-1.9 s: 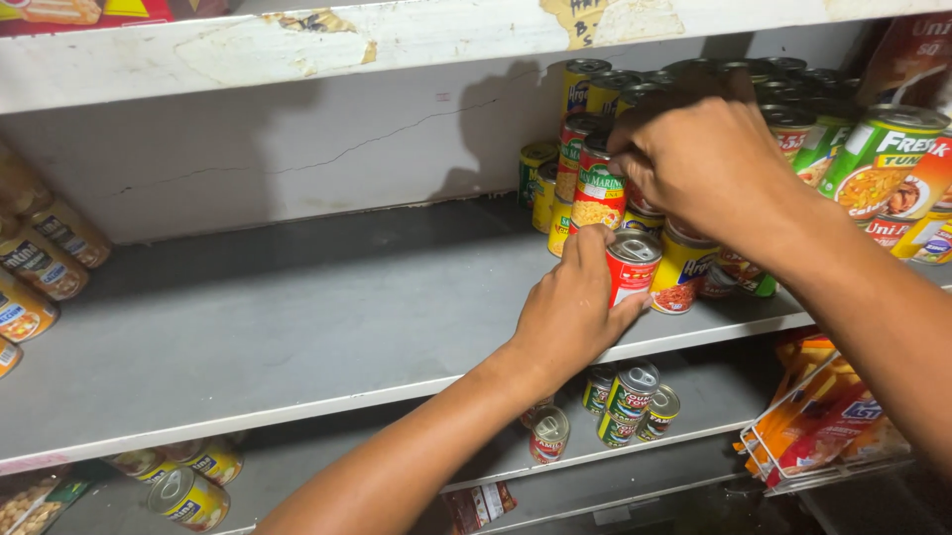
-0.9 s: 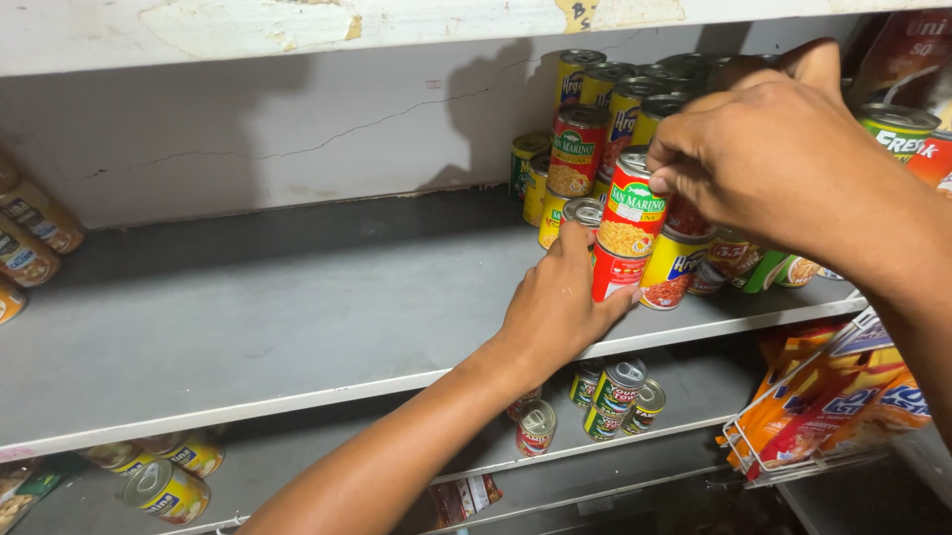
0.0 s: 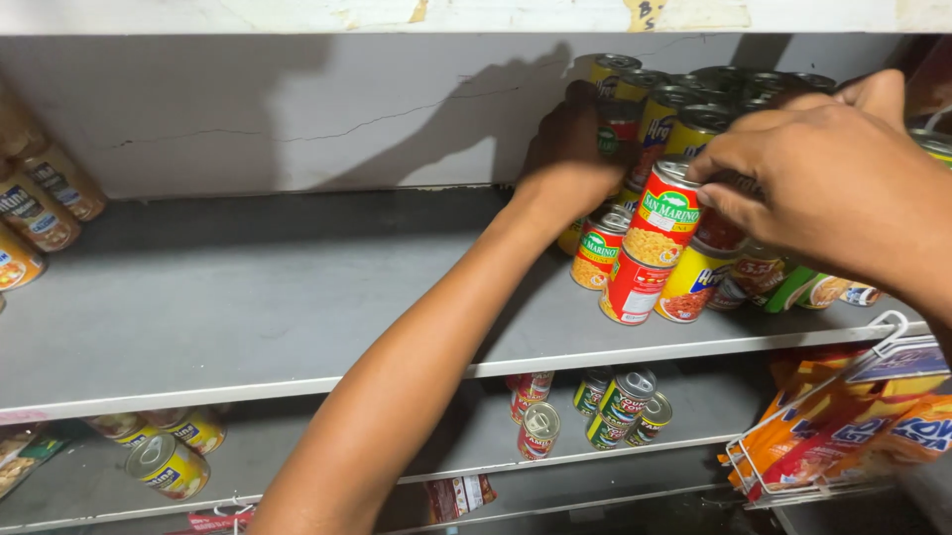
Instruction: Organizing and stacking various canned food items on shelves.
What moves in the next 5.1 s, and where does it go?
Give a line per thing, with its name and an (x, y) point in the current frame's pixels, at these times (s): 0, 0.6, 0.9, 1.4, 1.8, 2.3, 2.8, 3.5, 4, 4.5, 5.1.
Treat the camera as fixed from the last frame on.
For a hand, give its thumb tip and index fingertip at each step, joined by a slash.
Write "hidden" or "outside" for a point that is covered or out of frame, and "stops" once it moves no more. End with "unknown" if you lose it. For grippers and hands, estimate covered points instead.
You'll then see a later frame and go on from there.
red San Marino can: (616, 137) (613, 174) (615, 181) stops
left hand: (640, 146)/(592, 97) (633, 188)/(603, 117) (613, 221)/(600, 151) (606, 242)/(602, 172) (588, 279)/(574, 253) (585, 279)/(565, 244) (586, 253)/(588, 243) (563, 238)/(562, 228) (323, 221)/(289, 152) outside outside
right hand: (714, 203)/(713, 180) (682, 147)/(675, 124) (648, 143)/(646, 128) (650, 159)/(643, 136) (647, 183)/(649, 152) (635, 190)/(644, 151) (631, 278)/(638, 257) (557, 341)/(560, 321) (382, 335)/(378, 305) (24, 279)/(27, 239) outside

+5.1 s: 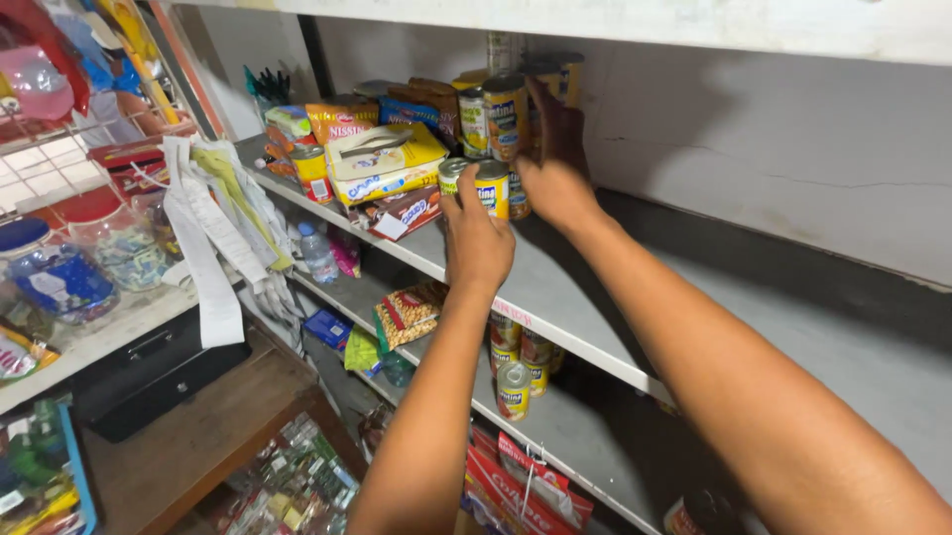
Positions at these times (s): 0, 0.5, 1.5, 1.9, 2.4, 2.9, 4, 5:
small yellow Argentina can: (491, 190) (480, 193) (545, 221) (682, 265) outside outside outside outside
small yellow Argentina can: (506, 117) (505, 114) (728, 227) (878, 284) outside outside outside outside
left hand: (498, 222)/(469, 161) (499, 219)/(477, 178) (551, 233)/(526, 186) (691, 281)/(648, 237) outside outside outside outside
right hand: (522, 148)/(542, 71) (491, 135)/(502, 78) (722, 234)/(775, 191) (871, 297)/(911, 238) outside outside outside outside

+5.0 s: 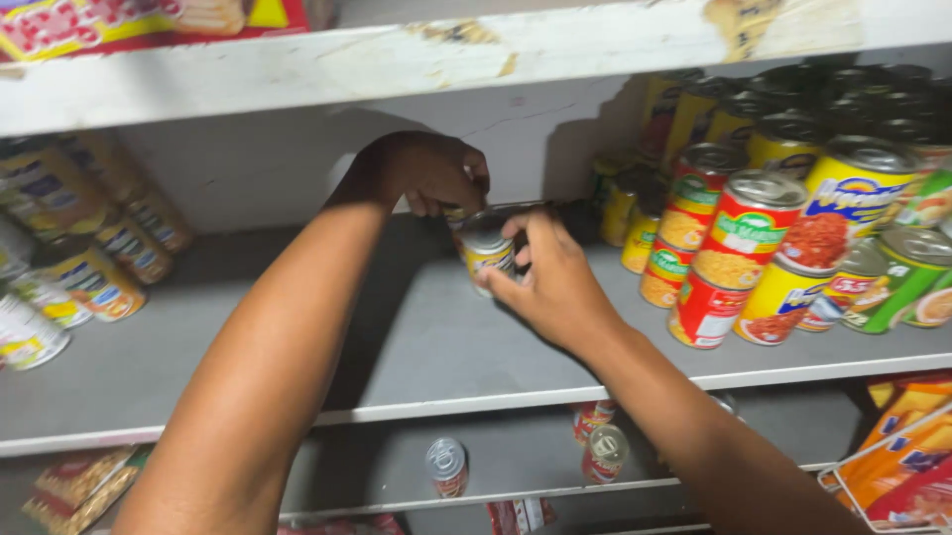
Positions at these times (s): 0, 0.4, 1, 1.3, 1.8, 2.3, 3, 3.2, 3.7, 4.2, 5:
small yellow Argentina can: (52, 186) (52, 186) (159, 179) (213, 176) (302, 171) (550, 204) hidden hidden hidden (564, 184) (633, 138)
small yellow Argentina can: (104, 163) (104, 163) hidden hidden hidden (562, 114) hidden hidden hidden (615, 122) (615, 122)
left hand: (476, 218)/(475, 199) (282, 123)/(264, 122) (72, 131)/(39, 129) (90, 125)/(83, 137) (299, 95)/(290, 108) (577, 108)/(547, 86) (646, 99)/(614, 68) (640, 84)/(612, 64) (650, 100)/(622, 73) (592, 153)/(543, 165) (653, 120)/(638, 89)
right hand: (484, 276)/(511, 232) (475, 278)/(489, 227) (472, 280)/(504, 213) (475, 272)/(509, 220) (477, 264)/(495, 218) (521, 230)/(569, 179) (538, 268)/(572, 227) (541, 260)/(571, 227) (538, 262)/(570, 233) (557, 210)/(597, 186) (545, 259)/(578, 209)

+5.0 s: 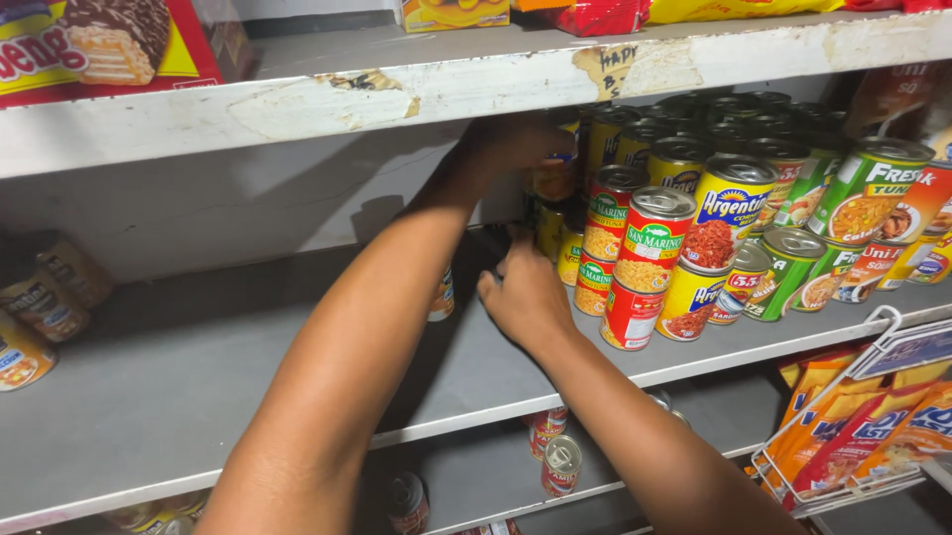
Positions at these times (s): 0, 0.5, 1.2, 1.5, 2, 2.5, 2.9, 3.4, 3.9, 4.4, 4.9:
small yellow Argentina can: (442, 294) (442, 294) (442, 294) (425, 276) (515, 239) stops
small yellow Argentina can: (413, 232) (413, 232) (413, 232) (414, 232) (486, 218) (489, 208) (487, 211) (488, 206) (489, 205) (485, 206) (492, 203)
left hand: (571, 147)/(558, 121) (585, 156)/(574, 102) (399, 217)/(399, 184) (401, 276)/(411, 204) (479, 231)/(484, 179) (485, 211)/(476, 176) (476, 212)/(485, 180) (493, 231)/(481, 173) (495, 229)/(477, 180) (486, 217)/(464, 188) (496, 211)/(472, 188)
right hand: (486, 277)/(513, 229) (480, 283)/(507, 240) (457, 271)/(478, 238) (408, 299)/(431, 262) (505, 257)/(532, 228) (508, 252)/(525, 239) (502, 264)/(519, 252) (503, 267)/(512, 259) (504, 266)/(517, 252) (506, 266)/(527, 240) (509, 261)/(533, 243)

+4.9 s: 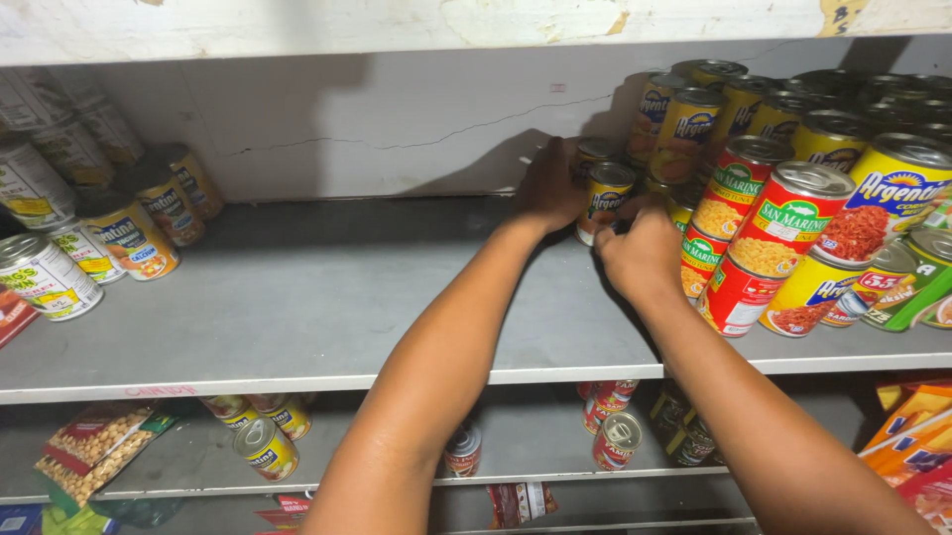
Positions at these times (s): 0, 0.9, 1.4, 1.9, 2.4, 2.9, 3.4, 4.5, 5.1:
small yellow Argentina can: (605, 202) (695, 131) (701, 149) (705, 142) (703, 151) (701, 153) (699, 148) (712, 138) (712, 138)
left hand: (591, 176)/(569, 149) (717, 132)/(694, 74) (729, 125)/(710, 107) (756, 114)/(720, 114) (753, 120)/(731, 119) (753, 122)/(731, 118) (736, 85)/(732, 89) (612, 185)/(586, 133) (363, 151)/(348, 127)
right hand: (601, 229)/(628, 213) (590, 251)/(595, 246) (581, 246)/(592, 233) (566, 258)/(591, 220) (565, 255)/(590, 220) (572, 252)/(589, 231) (575, 253)/(590, 242) (588, 254)/(593, 249) (576, 252)/(581, 245)

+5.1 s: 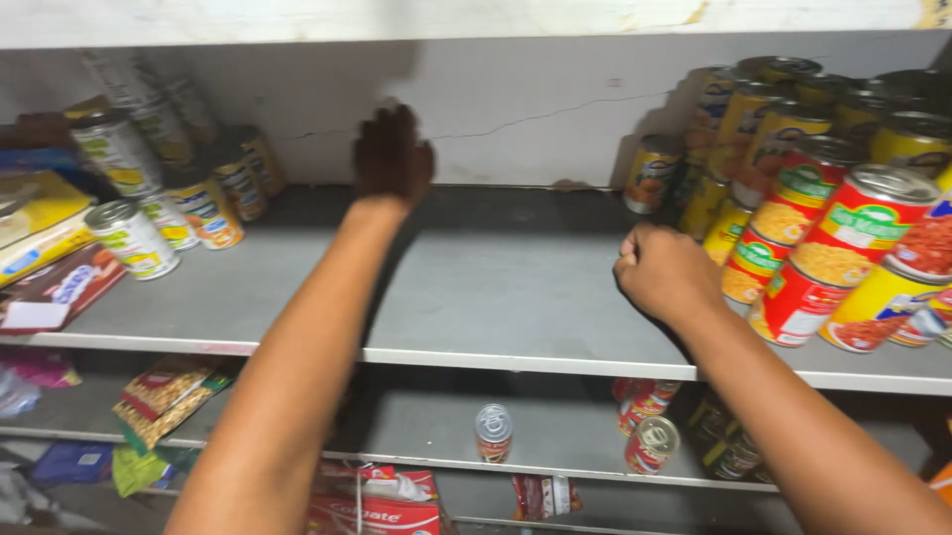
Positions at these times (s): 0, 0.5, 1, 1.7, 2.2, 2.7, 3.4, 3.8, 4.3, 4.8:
small yellow Argentina can: (207, 210) (198, 201) (193, 184) (183, 187) (269, 189) (463, 213) (538, 208) stops
small yellow Argentina can: (238, 183) hidden hidden hidden (321, 174) (504, 189) (578, 198) stops
small yellow Argentina can: (262, 162) (262, 162) (262, 162) (318, 166) (363, 169) (541, 208) (663, 215) (661, 212) (659, 212) (659, 231)
left hand: (421, 146)/(409, 122) (259, 179)/(219, 143) (263, 174)/(217, 145) (256, 184)/(217, 148) (326, 190)/(303, 163) (499, 208)/(484, 174) (573, 212)/(557, 178) (574, 213)/(560, 179) (575, 214)/(561, 181) (559, 197)/(564, 177)
right hand: (625, 259)/(631, 252) (374, 209)/(382, 181) (272, 152)/(248, 106) (251, 154)/(245, 139) (354, 176)/(356, 158) (528, 195)/(550, 141) (673, 201)/(657, 167) (687, 193)/(654, 169) (673, 188)/(642, 151) (567, 192)/(580, 159)

